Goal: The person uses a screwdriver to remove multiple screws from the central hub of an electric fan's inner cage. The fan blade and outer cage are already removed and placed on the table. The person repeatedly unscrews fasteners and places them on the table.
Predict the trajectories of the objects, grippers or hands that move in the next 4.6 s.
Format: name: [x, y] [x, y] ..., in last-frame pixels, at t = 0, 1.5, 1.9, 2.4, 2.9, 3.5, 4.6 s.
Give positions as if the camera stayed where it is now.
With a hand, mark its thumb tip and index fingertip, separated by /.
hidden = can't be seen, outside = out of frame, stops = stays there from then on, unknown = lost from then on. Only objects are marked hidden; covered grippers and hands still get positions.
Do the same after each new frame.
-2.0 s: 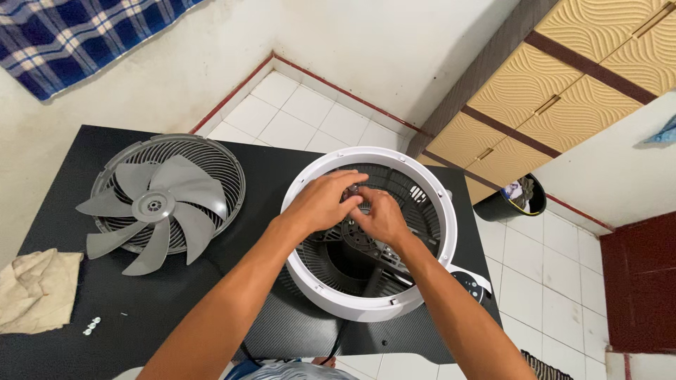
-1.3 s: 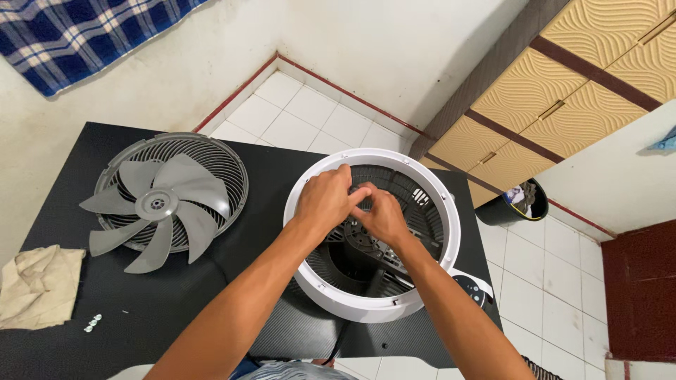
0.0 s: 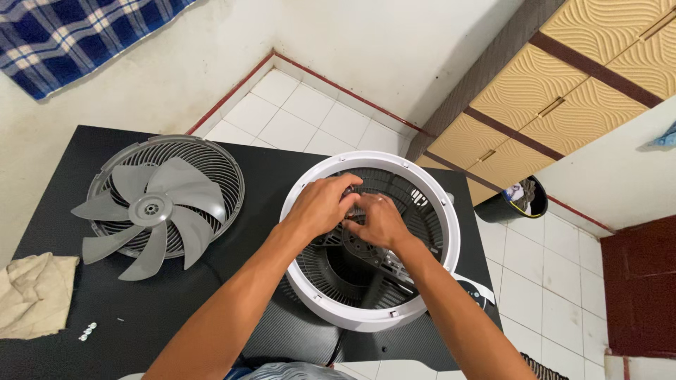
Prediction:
screwdriver with dark translucent handle: [351, 197] [328, 193] [331, 194] [267, 170] [57, 309] outside outside
small metal screw: hidden hidden hidden [294, 151] [101, 270] hidden hidden
left hand: [356, 197]/[357, 182] [335, 189]/[334, 171] [332, 184]/[335, 168] [290, 161]/[290, 143] [80, 286]/[65, 283] [138, 334]/[134, 338] [139, 327]/[133, 330]
right hand: [348, 226]/[351, 211] [356, 230]/[359, 227] [353, 225]/[358, 223] [307, 149]/[298, 154] [106, 264]/[111, 274] [174, 307]/[184, 296] [159, 299]/[163, 293]

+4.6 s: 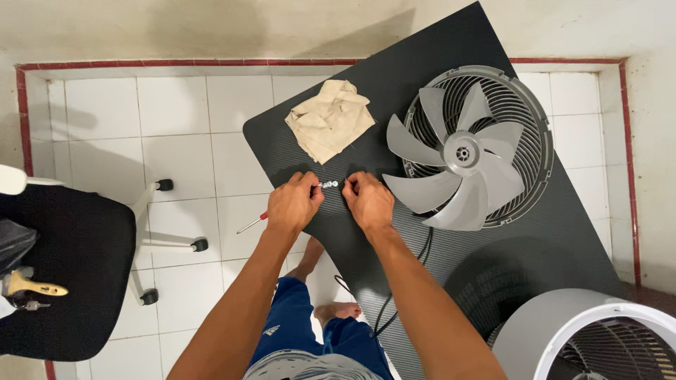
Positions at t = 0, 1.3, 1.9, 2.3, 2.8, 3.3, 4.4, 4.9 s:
screwdriver with dark translucent handle: [266, 214] [272, 202] [513, 204] outside outside outside outside outside
left hand: [317, 189]/[313, 187] [322, 165]/[311, 169] [544, 151]/[573, 152] outside outside outside outside outside
right hand: [345, 185]/[351, 183] [339, 196]/[345, 194] [501, 223]/[481, 212] outside/[590, 376] outside outside outside outside

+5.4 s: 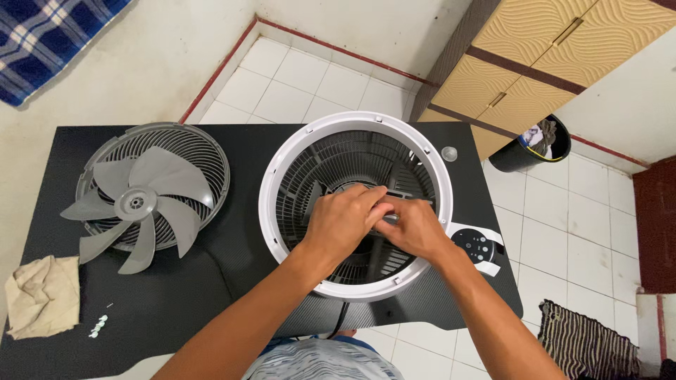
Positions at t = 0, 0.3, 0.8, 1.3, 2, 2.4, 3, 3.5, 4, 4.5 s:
left hand: [387, 208]/[384, 186] [384, 208]/[385, 186] [385, 208]/[385, 191] [382, 202]/[383, 188] [382, 208]/[388, 189] [383, 213]/[385, 199] [380, 209]/[389, 190] [383, 209]/[391, 192] [381, 213]/[394, 193] [380, 209]/[387, 191]

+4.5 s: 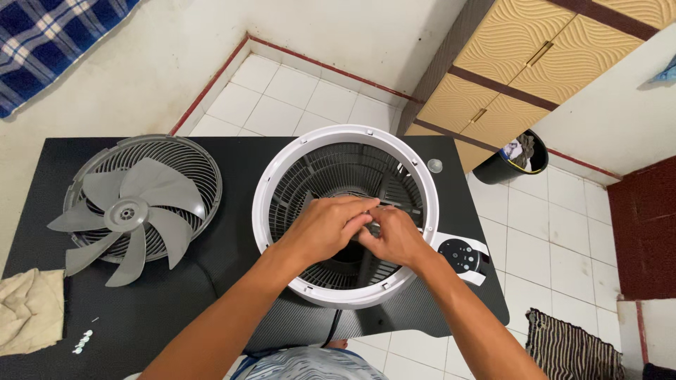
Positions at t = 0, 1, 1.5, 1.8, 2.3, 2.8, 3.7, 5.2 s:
screwdriver with dark translucent handle: hidden [361, 211] [363, 209] [364, 214] [355, 208] [353, 209] [340, 205] [292, 174]
left hand: [369, 216]/[376, 198] [365, 218]/[365, 199] [373, 218]/[372, 193] [370, 217]/[369, 201] [365, 214]/[357, 195] [363, 216]/[355, 199] [356, 203]/[344, 194] [314, 166]/[314, 146]
right hand: [360, 232]/[364, 220] [356, 231]/[363, 215] [362, 229]/[367, 217] [362, 230]/[366, 215] [362, 239]/[367, 222] [364, 237]/[369, 233] [367, 236]/[370, 230] [344, 164]/[339, 169]

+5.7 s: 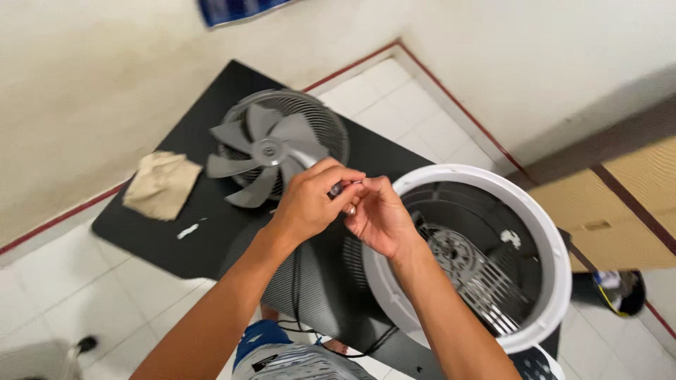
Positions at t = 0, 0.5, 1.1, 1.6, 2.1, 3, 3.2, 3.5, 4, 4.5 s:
screwdriver with dark translucent handle: [336, 190] [178, 293] [179, 308] [174, 302] [322, 161] [483, 236] [482, 236] [483, 234] [485, 236] [485, 241]
left hand: [357, 188]/[359, 176] [215, 240]/[209, 241] [203, 257]/[197, 261] [193, 257]/[186, 264] [311, 139]/[333, 117] [495, 229]/[520, 214] [494, 229]/[520, 215] [494, 227]/[519, 213] [491, 230]/[522, 229] [503, 235]/[514, 217]
right hand: [365, 178]/[353, 186] [239, 243]/[233, 244] [222, 264]/[221, 264] [231, 281]/[230, 281] [318, 190]/[312, 192] [469, 246]/[472, 245] stops

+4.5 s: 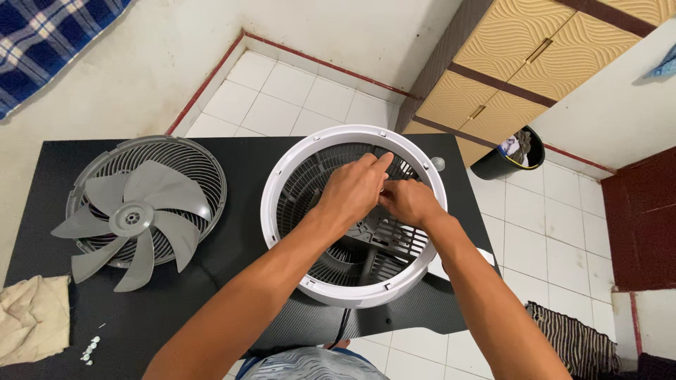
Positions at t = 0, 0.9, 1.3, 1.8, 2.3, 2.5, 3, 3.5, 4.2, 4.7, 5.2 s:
left hand: [385, 177]/[386, 155] [390, 179]/[395, 164] [396, 175]/[384, 176] [390, 183]/[397, 165] [391, 181]/[374, 176] [395, 178]/[374, 175] [394, 179]/[372, 176] [389, 175]/[369, 171] [400, 176]/[373, 174] [395, 178]/[375, 166] [385, 177]/[369, 165]

